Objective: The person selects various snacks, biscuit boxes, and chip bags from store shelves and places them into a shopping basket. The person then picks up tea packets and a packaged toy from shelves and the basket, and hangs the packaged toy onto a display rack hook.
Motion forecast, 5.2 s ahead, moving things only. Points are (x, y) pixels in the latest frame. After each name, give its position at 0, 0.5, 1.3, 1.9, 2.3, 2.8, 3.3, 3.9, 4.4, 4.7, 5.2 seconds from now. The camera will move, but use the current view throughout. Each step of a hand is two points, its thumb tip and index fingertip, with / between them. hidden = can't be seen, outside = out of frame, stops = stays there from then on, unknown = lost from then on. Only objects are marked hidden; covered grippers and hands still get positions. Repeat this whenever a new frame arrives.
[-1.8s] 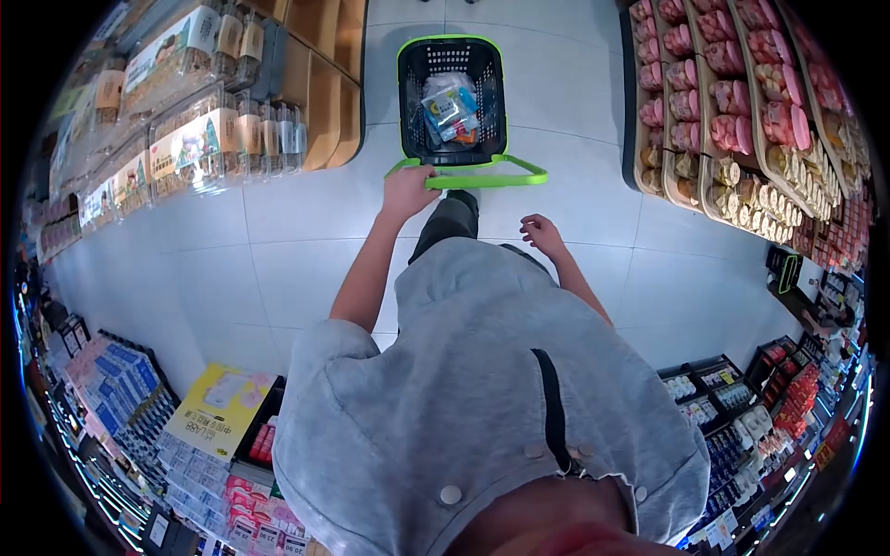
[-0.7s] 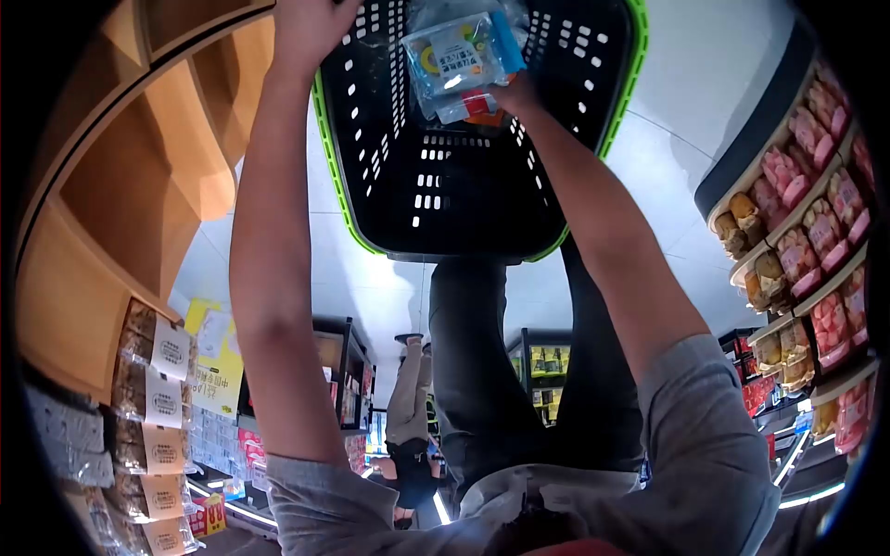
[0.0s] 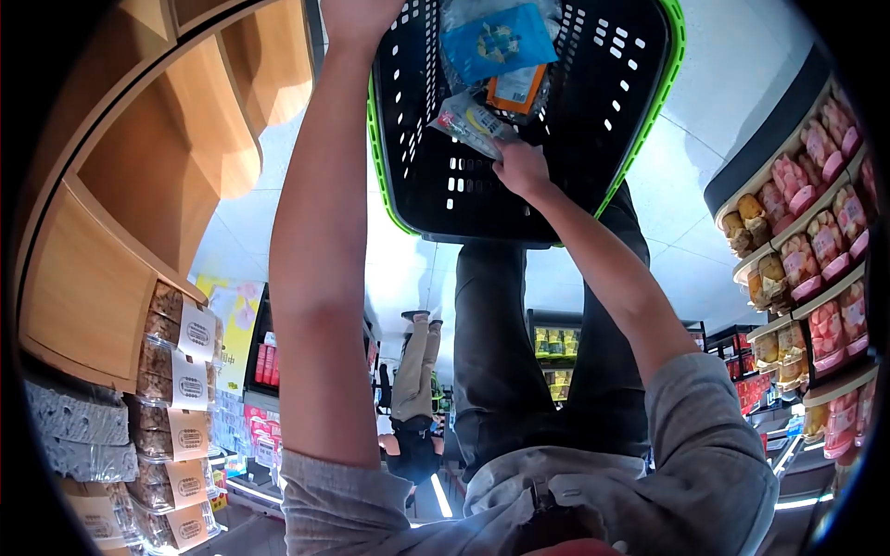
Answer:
black shopping basket with green handles: (515, 95) (503, 104) (498, 90) (507, 98) (519, 100) (540, 130) (701, 463) outside outside outside (609, 536)
packaged brown toy with purple header: hidden hidden (483, 53) (476, 55) (510, 88) (598, 183) outside outside outside outside outside
blue snack pouch: (498, 43) (493, 46) (460, 36) (494, 23) stops
left hand: outside outside outside outside outside (458, 9)/outside outside/(507, 494) (479, 555)/(473, 535) (443, 551)/(453, 536) (449, 544)/(451, 531) (509, 519)/(495, 500)
right hand: (492, 165)/(494, 144) (479, 75)/(485, 77) (467, 73)/(505, 70) (479, 67)/(485, 64) (519, 109)/(521, 107) (620, 205)/(631, 204) outside outside outside outside outside

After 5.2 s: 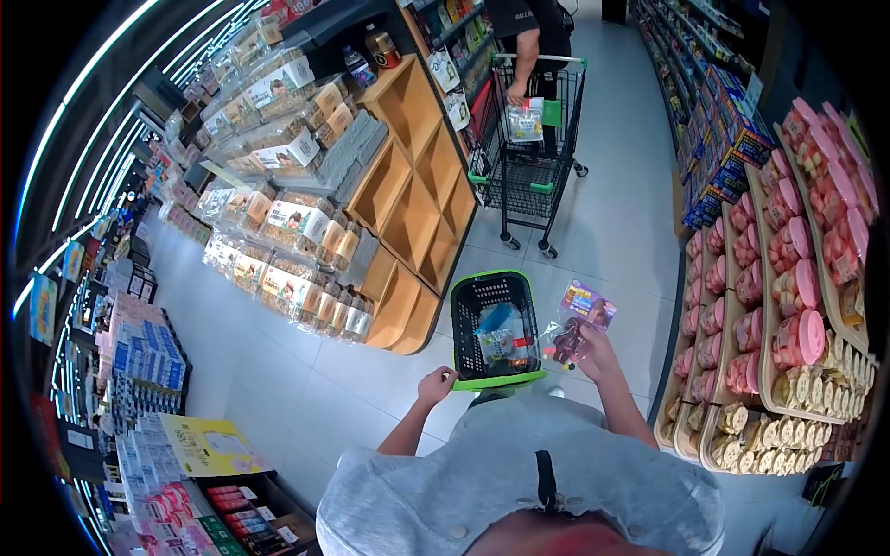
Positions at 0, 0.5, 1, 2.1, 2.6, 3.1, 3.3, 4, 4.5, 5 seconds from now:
black shopping basket with green handles: (495, 328) (496, 308) (483, 295) (474, 285) (479, 274) (494, 268) (499, 264) (497, 255) (486, 262) (480, 274)
packaged brown toy with purple header: (577, 325) (568, 309) (552, 265) (496, 218) (508, 193) (539, 178) (549, 173) (524, 181) (514, 190) (496, 228)
left hand: (457, 374)/(452, 375) (473, 362)/(471, 366) (460, 327)/(461, 330) (455, 304)/(457, 309) (457, 293)/(458, 298) (462, 286)/(462, 290) (465, 285)/(465, 290) (471, 290)/(473, 296) (465, 295)/(467, 301) (459, 302)/(464, 308)
right hand: (582, 326)/(573, 321) (571, 311)/(564, 309) (542, 265)/(544, 255) (491, 223)/(491, 223) (503, 195)/(504, 194) (539, 172)/(536, 171) (551, 168)/(545, 168) (525, 188)/(521, 184) (511, 203)/(509, 195) (492, 236)/(491, 232)

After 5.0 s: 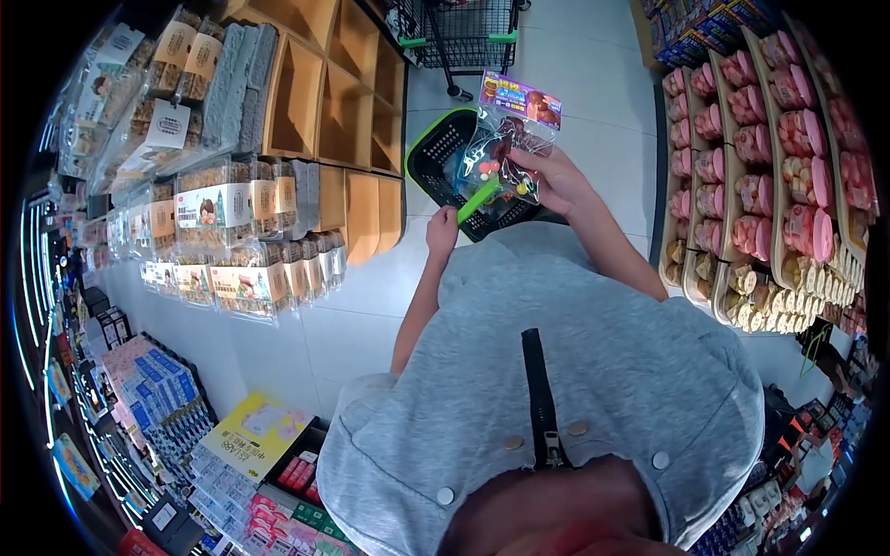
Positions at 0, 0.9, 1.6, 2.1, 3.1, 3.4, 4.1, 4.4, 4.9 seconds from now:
black shopping basket with green handles: (464, 167) (485, 193) (506, 195) (502, 193) (477, 198) (462, 199) (464, 198) (465, 197) (491, 197)
packaged brown toy with purple header: (512, 135) (569, 177) (633, 211) (626, 195) (525, 182) (493, 173) (481, 176) (502, 171) (561, 168)
left hand: (452, 210)/(457, 212) (501, 248)/(501, 251) (548, 292)/(547, 294) (535, 289)/(534, 291) (488, 256)/(489, 257) (471, 257)/(473, 258) unknown
right hand: (513, 151)/(502, 140) (577, 197)/(556, 183) (645, 234)/(629, 208) (646, 237)/(633, 205) (558, 224)/(538, 192) (522, 218)/(503, 185) (512, 205)/(499, 190) (534, 201)/(524, 187) (604, 210)/(599, 193)

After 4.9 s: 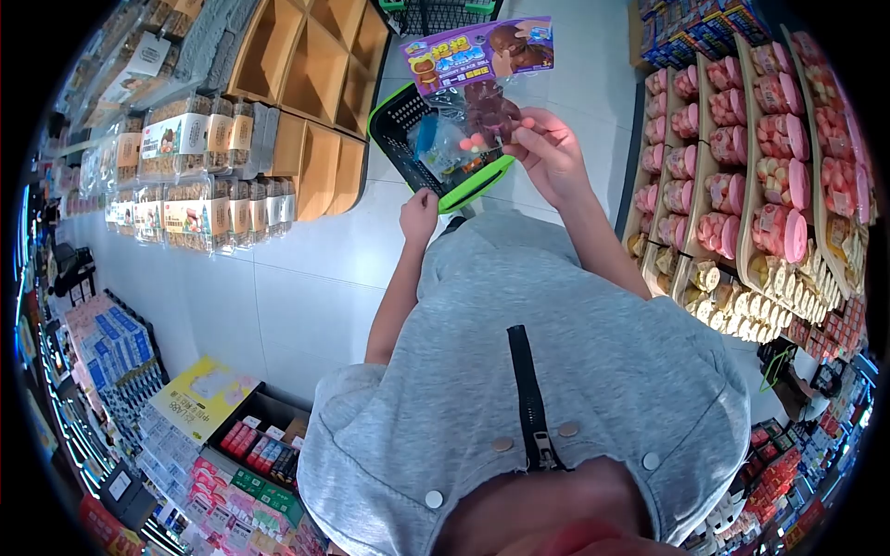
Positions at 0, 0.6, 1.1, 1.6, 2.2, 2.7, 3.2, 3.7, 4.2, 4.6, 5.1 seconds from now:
black shopping basket with green handles: (434, 145) (444, 150) (446, 143) (437, 140) (414, 133) (409, 140) (421, 145) (442, 149) (435, 205) (407, 298) (362, 342)
packaged brown toy with purple header: (481, 86) (529, 118) (544, 112) (503, 112) (452, 114) (436, 121) (467, 151) (501, 191) (502, 247) (455, 319) (397, 364)
left hand: (433, 195)/(434, 196) (467, 241)/(467, 244) (466, 229)/(465, 232) (443, 203)/(443, 205) (415, 183)/(417, 185) (422, 181)/(424, 182) (460, 208)/(458, 209) (495, 270)/(481, 276) (459, 324)/(439, 322) (433, 390)/(426, 384) (422, 413)/(422, 411)
right hand: (527, 131)/(522, 115) (573, 148)/(565, 141) (587, 139)/(582, 138) (527, 124)/(516, 103) (457, 110)/(451, 100) (448, 119)/(436, 114) (464, 155)/(458, 143) (503, 189)/(494, 191) (500, 244)/(496, 242) (451, 317)/(450, 315) (393, 368)/(390, 363)

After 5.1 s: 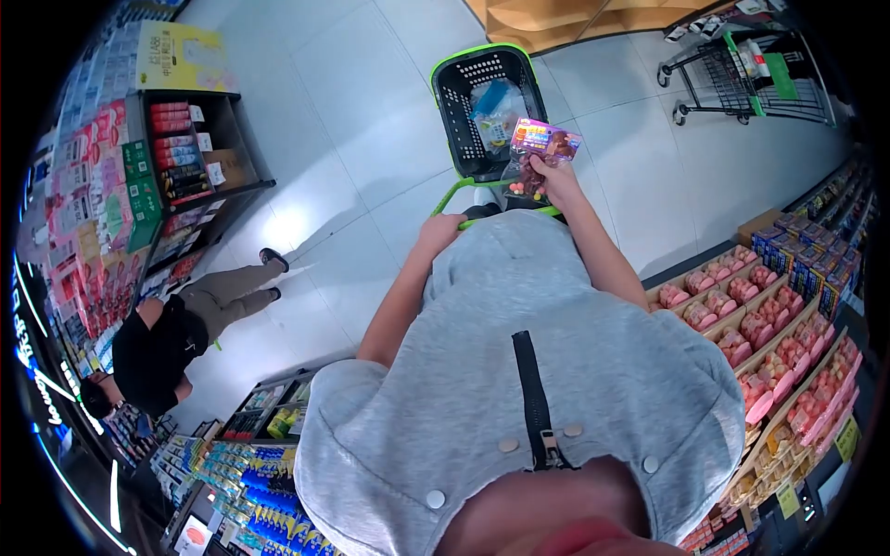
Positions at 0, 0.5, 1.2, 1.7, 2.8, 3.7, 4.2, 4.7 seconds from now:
black shopping basket with green handles: (489, 114) (482, 53) (427, 24) outside outside (412, 26) stops
packaged brown toy with purple header: (538, 158) (532, 58) (473, 35) outside outside (412, 54) (417, 53) (416, 45)
clear snack pouch with red tab and yellow fruit print: (496, 132) (496, 132) (496, 132) (496, 132) (496, 132) (453, 107) (451, 118) (453, 117)
blue snack pouch: (491, 99) (491, 99) (491, 99) (491, 99) (491, 99) (491, 99) (491, 99) (419, 30)
left hand: (468, 229)/(463, 229) (452, 167)/(451, 167) (425, 117)/(423, 120) (372, 9)/(368, 20) outside (418, 56)/(414, 59) (415, 60)/(411, 61) (415, 43)/(414, 43)
right hand: (533, 157)/(529, 151) (528, 62)/(525, 63) (471, 42)/(471, 46) outside outside (439, 67)/(445, 76) (435, 77)/(440, 82) (424, 56)/(433, 59)

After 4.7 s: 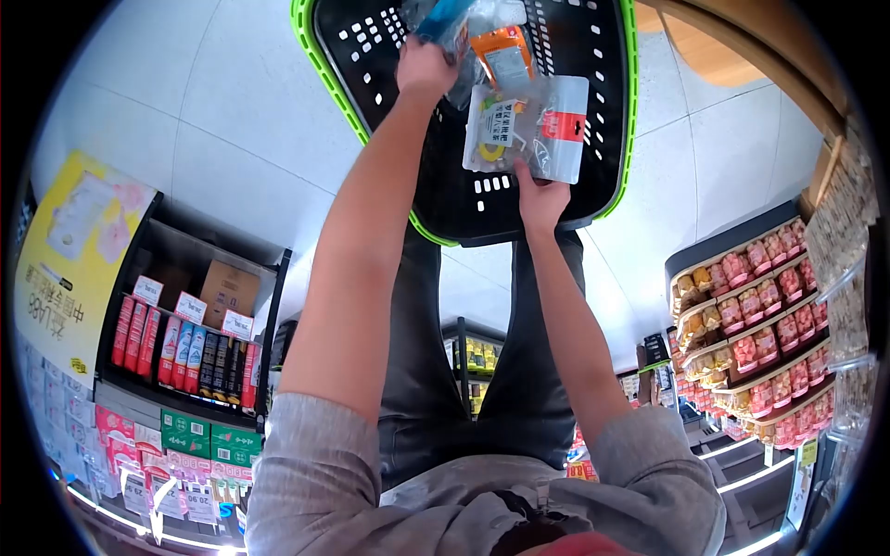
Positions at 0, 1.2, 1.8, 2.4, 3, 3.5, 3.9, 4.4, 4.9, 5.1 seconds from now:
packaged brown toy with purple header: (453, 67) (457, 73) (461, 56) (467, 62) (468, 57) (460, 57) (456, 101) outside outside outside
clear snack pouch with red tab and yellow fruit print: (524, 128) (530, 110) (491, 77) (484, 84) (473, 80) (466, 83) (477, 112) (540, 230) (644, 326) (617, 325)
blue snack pouch: (442, 18) (486, 36) hidden hidden hidden hidden (476, 28) (662, 284) (761, 469) (727, 465)
orange snack packet: (503, 57) (503, 57) (516, 93) hidden hidden hidden hidden hidden hidden hidden
left hand: (451, 66)/(443, 59) (461, 90)/(455, 80) (469, 51)/(460, 46) (473, 67)/(463, 63) (469, 47)/(465, 46) (458, 43)/(462, 47) (453, 103)/(458, 102) outside outside outside
right hand: (520, 160)/(537, 157) (521, 140)/(541, 132) (506, 60)/(514, 54) (498, 56)/(512, 54) (499, 55)/(508, 56) (494, 56)/(486, 56) (509, 118)/(501, 104) (646, 539)/(673, 501) outside outside

